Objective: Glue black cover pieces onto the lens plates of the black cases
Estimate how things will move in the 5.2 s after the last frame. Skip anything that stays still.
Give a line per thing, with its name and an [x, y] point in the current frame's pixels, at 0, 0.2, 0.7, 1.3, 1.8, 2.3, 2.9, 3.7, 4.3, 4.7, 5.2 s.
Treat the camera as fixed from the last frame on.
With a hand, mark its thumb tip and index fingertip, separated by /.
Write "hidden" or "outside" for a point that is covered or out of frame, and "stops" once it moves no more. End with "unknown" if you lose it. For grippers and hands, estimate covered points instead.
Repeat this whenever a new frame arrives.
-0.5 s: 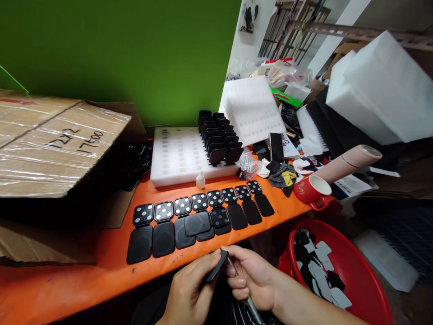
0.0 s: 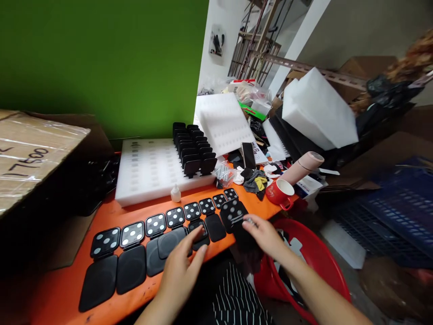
black hinged case with dotted plate: [238, 226] [253, 200] [247, 199] stops
black hinged case with dotted plate: [184, 238] [187, 236] [187, 235] [190, 242] [180, 246] [184, 247] [184, 246] [181, 263] [160, 269] [168, 282] [150, 279]
slim metal hand tool: [240, 219] [245, 214] [257, 201] [210, 220] [198, 225] hidden hidden hidden hidden [197, 281] [188, 292]
left hand: [203, 245]/[202, 229] [182, 245]/[184, 233] [178, 246]/[181, 228] [183, 243]/[192, 240] [187, 252]/[187, 238] [186, 268]/[183, 235] [188, 263]/[181, 232] [181, 288]/[182, 248] [169, 264]/[173, 254] [162, 300]/[175, 266] [154, 269]/[155, 261]
right hand: [243, 223]/[239, 223] [255, 199]/[252, 199] [250, 199]/[246, 197] [200, 222]/[200, 223] [195, 225]/[192, 229] [187, 244]/[190, 243] [181, 248]/[187, 249] [186, 246]/[190, 259] [168, 248]/[170, 267] [170, 266]/[179, 278] [163, 270]/[163, 290]

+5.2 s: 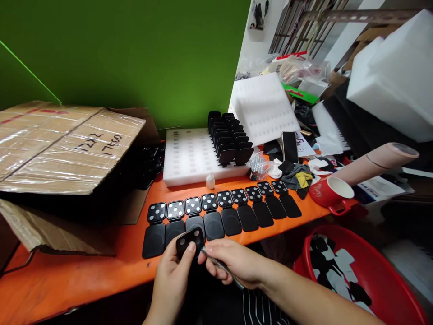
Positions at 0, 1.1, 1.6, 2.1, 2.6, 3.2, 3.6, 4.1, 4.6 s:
black hinged case with dotted plate: [192, 248] [215, 249] [225, 267] [217, 258] [217, 257] [217, 251] [220, 246] [216, 239] [216, 236]
slim metal hand tool: [224, 269] [257, 275] [252, 289] [265, 278] [265, 270] [265, 261] [266, 267] [266, 267] hidden
small white glue bottle: [210, 181] [210, 181] [210, 181] [210, 181] [210, 181] [210, 181] [211, 181] [226, 194] [230, 198]
left hand: [196, 242]/[195, 235] [218, 235]/[216, 230] [225, 272]/[234, 256] [220, 242]/[216, 238] [227, 248]/[214, 236] [223, 254]/[218, 236] [221, 253]/[205, 226] [214, 239]/[217, 228] [223, 266]/[224, 237]
right hand: [203, 245]/[203, 261] [249, 247]/[243, 260] [232, 257]/[232, 268] [254, 241]/[251, 254] [255, 240]/[258, 252] [251, 218]/[249, 219] [218, 177]/[209, 180] [226, 186]/[225, 187] [226, 191]/[227, 196]

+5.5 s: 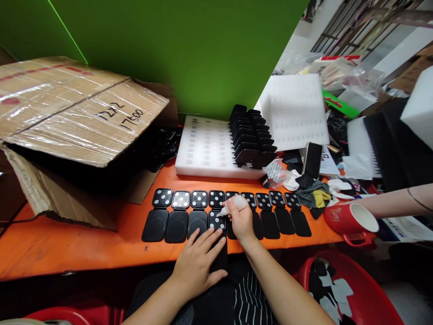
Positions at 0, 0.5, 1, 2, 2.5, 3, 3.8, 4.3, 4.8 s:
small white glue bottle: [234, 205] [234, 205] [239, 206] [238, 198] [231, 193] [230, 185] [213, 188] [212, 181] [189, 186]
left hand: [220, 272]/[227, 240] [220, 271]/[227, 240] [219, 269]/[225, 238] [220, 269]/[226, 241] [220, 272]/[225, 241] [220, 272]/[225, 241] [219, 278]/[224, 241] [221, 278]/[224, 240] [202, 249]/[201, 230]
right hand: [229, 199]/[227, 202] [228, 200]/[227, 203] [232, 201]/[231, 203] [234, 192]/[231, 195] [225, 187]/[225, 190] [226, 180]/[225, 183] [207, 185]/[209, 187] [207, 176]/[207, 180] [181, 183]/[185, 186]

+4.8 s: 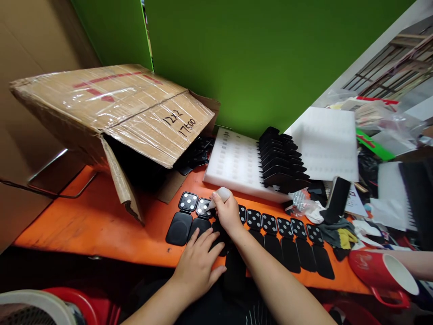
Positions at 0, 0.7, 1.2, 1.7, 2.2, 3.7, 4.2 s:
small white glue bottle: [221, 197] [219, 195] [221, 191] [212, 190] [205, 189] [276, 211] [278, 217]
left hand: [223, 265]/[224, 244] [225, 265]/[223, 247] [225, 266]/[223, 247] [225, 266]/[223, 245] [226, 268]/[224, 243] [264, 265]/[261, 249] [261, 262]/[261, 250]
right hand: [213, 193]/[214, 195] [213, 189]/[213, 193] [215, 185]/[214, 191] [207, 185]/[207, 188] [197, 185]/[198, 188] [272, 204]/[269, 206] [275, 210]/[271, 212]

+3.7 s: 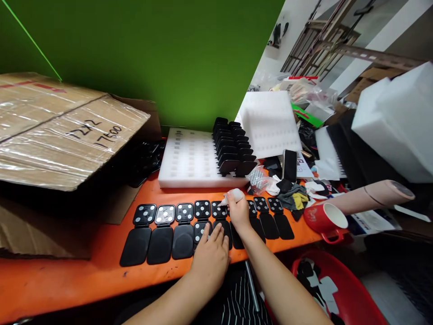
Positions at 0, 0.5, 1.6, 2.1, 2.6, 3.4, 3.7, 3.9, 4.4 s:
small white glue bottle: [233, 197] [236, 201] [253, 202] [270, 197] [270, 202] [281, 195] [282, 199] [296, 200] [298, 199]
left hand: [230, 251]/[228, 236] [228, 249]/[229, 237] [247, 255]/[245, 238] [259, 261]/[258, 236] [262, 262]/[258, 237] [276, 264]/[273, 237] stops
right hand: [228, 192]/[228, 193] [231, 197]/[230, 198] [248, 198]/[246, 199] [267, 191]/[265, 193] [265, 197]/[263, 199] [277, 191]/[277, 192] [276, 195]/[276, 195] [294, 193]/[289, 196] [294, 194]/[292, 196]

